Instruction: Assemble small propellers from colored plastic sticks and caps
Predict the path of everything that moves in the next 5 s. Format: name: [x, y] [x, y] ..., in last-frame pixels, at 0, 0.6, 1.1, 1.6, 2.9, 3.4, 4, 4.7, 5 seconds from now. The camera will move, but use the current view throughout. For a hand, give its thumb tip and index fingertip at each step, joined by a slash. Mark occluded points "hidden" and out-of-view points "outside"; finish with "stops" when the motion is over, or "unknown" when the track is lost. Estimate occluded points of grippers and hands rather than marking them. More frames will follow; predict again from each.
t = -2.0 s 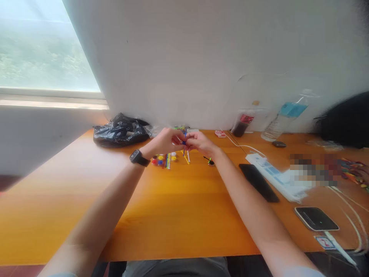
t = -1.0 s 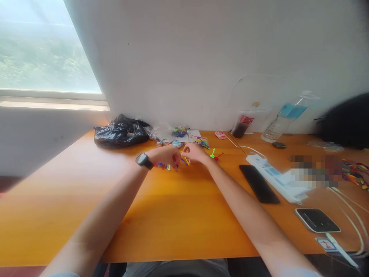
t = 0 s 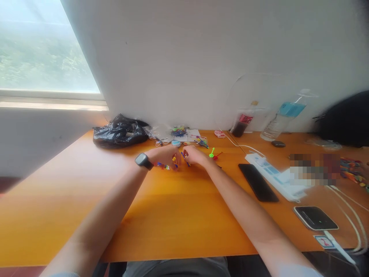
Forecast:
green plastic stick: [213, 152] [211, 154] [208, 155] [204, 143] [187, 145] [187, 148] [191, 158] stops
green plastic cap: [211, 155] [211, 156] [210, 155] [208, 145] [185, 146] hidden hidden [179, 156] [178, 155]
red plastic stick: [219, 155] [219, 155] [219, 155] [219, 155] hidden hidden [208, 155] [209, 149] [204, 143]
red plastic cap: [216, 158] [216, 158] [216, 158] [216, 158] hidden hidden [208, 156] [209, 147] [206, 141]
left hand: [174, 170]/[178, 166] [174, 161]/[178, 157] [174, 161]/[176, 157] [172, 165]/[177, 157] [189, 150]/[184, 145] [184, 149]/[182, 149] [180, 154]/[182, 153] [179, 157]/[182, 157] [179, 151]/[183, 151]
right hand: [187, 161]/[184, 157] [212, 153]/[208, 151] [211, 155]/[211, 152] [210, 147]/[209, 146] [184, 147]/[185, 144] [184, 151]/[186, 152] [208, 155]/[206, 152] [210, 154]/[209, 153] [205, 147]/[207, 149]

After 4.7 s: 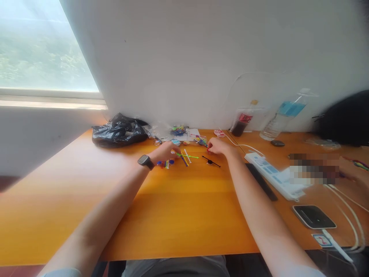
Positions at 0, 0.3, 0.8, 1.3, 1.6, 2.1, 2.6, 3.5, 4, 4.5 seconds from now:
red plastic stick: [208, 148] [203, 142] [185, 141] [187, 156] [185, 158] [183, 158] stops
red plastic cap: [209, 146] [205, 140] [182, 141] [178, 160] stops
black plastic stick: [212, 162] [212, 162] [212, 162] hidden hidden hidden [211, 161] [187, 139] [185, 141] [184, 150]
black plastic cap: [209, 162] [209, 162] [209, 162] hidden hidden hidden [209, 161] [187, 139] [183, 141] hidden
left hand: [179, 156]/[181, 156] [179, 150]/[182, 151] [188, 146]/[186, 142] [180, 164]/[182, 162] [181, 163]/[182, 160] [178, 161]/[179, 158] [178, 153]/[180, 152] [187, 143]/[186, 139] [186, 147]/[185, 144] [183, 151]/[179, 149]
right hand: [209, 153]/[209, 152] [205, 146]/[206, 148] [184, 142]/[185, 143] [185, 152]/[188, 153] [181, 159]/[186, 152] [185, 159]/[185, 155] [207, 165]/[211, 159] [188, 142]/[189, 140] [183, 143]/[185, 144] [178, 144]/[184, 148]

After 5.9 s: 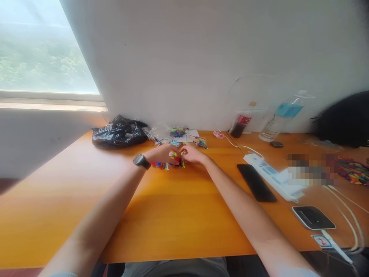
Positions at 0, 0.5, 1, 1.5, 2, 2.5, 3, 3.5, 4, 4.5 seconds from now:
small clear plastic bag: [200, 143] [198, 144] [202, 142] [198, 152] [189, 152] [204, 145] [207, 148] [209, 140] [208, 136] [203, 124]
green stick with cap: hidden hidden hidden [206, 156] [193, 155] [211, 142] [211, 142] [206, 147] [207, 144] [207, 150]
left hand: [177, 161]/[181, 157] [174, 147]/[174, 148] [176, 145]/[177, 144] [188, 144]/[186, 139] unknown
right hand: [180, 156]/[180, 154] [197, 149]/[195, 144] [206, 140]/[204, 142] [199, 145]/[197, 147] [198, 159]/[192, 155] [213, 139]/[211, 138] [209, 137]/[211, 140] [213, 128]/[211, 132] [210, 123]/[208, 127] [212, 115]/[210, 118]

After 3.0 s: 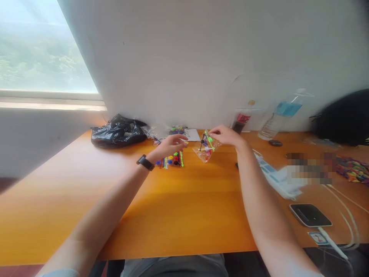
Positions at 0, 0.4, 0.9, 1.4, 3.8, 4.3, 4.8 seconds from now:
small clear plastic bag: [206, 146] [207, 139] [207, 134] [201, 123] [211, 135] stops
black plastic stick: hidden [189, 155] [189, 155] [189, 155] [186, 150] [191, 147] [193, 139]
black plastic cap: hidden [190, 152] [190, 152] [190, 152] hidden [194, 146] [199, 137]
green stick with cap: [209, 140] [205, 146] [206, 142] [205, 148] stops
left hand: [188, 145]/[188, 141] [189, 145]/[188, 143] [188, 144]/[188, 141] [189, 143]/[188, 132] unknown
right hand: [207, 136]/[210, 138] [212, 127]/[210, 131] [209, 122]/[207, 125] [211, 113]/[208, 117] [187, 150]/[184, 149] [192, 149]/[192, 147] [193, 141]/[195, 140]

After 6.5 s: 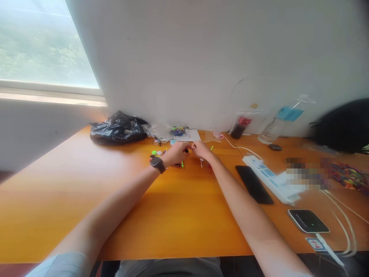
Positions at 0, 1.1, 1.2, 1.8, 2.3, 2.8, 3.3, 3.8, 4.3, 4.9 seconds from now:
black plastic stick: [191, 144] [196, 156] stops
black plastic cap: [186, 145] [188, 154] stops
white plastic stick: [201, 162] [204, 165] [204, 164] [194, 139] [194, 142] [199, 147] [204, 156] [201, 159] stops
white plastic cap: [202, 159] [203, 162] [203, 162] [192, 139] [191, 141] [191, 144] [191, 156] [188, 159] stops
yellow plastic stick: [206, 155] [206, 155] [206, 155] [206, 155] [206, 155] [206, 153] [206, 151] [205, 150] [201, 149] [193, 140]
yellow plastic cap: [205, 153] [205, 153] [205, 153] [205, 153] [205, 153] hidden hidden hidden [204, 151] [192, 138]
left hand: [188, 154]/[191, 152] [186, 142]/[188, 142] [185, 143]/[186, 143] [192, 140]/[194, 138] [190, 143]/[190, 143] [192, 148]/[191, 146] [191, 158]/[192, 157] [188, 160]/[189, 160] [187, 158]/[190, 155] [192, 143]/[193, 141]
right hand: [192, 150]/[193, 151] [202, 169]/[202, 161] [203, 169]/[203, 161] [192, 137]/[193, 136] [189, 142]/[189, 142] [192, 145]/[194, 145] [194, 149]/[198, 150] [205, 154]/[206, 151] [202, 154]/[204, 152] [190, 140]/[191, 139]

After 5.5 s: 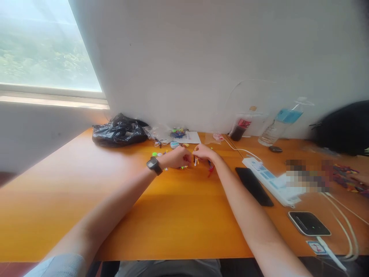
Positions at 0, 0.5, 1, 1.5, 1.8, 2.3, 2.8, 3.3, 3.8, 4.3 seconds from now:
green stick with cap: hidden hidden hidden hidden hidden [207, 156] [208, 156] [211, 145] [189, 140] [192, 147]
left hand: [188, 162]/[190, 164] [187, 166]/[190, 166] [188, 162]/[192, 165] [190, 167]/[191, 163] [189, 165]/[189, 163] [189, 167]/[190, 164] [188, 166]/[189, 163] [189, 165]/[190, 160] [189, 143]/[190, 141] [192, 149]/[190, 150]
right hand: [192, 155]/[196, 156] [192, 152]/[194, 153] [192, 156]/[194, 155] [194, 159]/[195, 153] [197, 158]/[195, 154] [208, 156]/[208, 152] [210, 154]/[209, 152] [212, 148]/[209, 146] [188, 140]/[187, 138] [189, 145]/[193, 149]

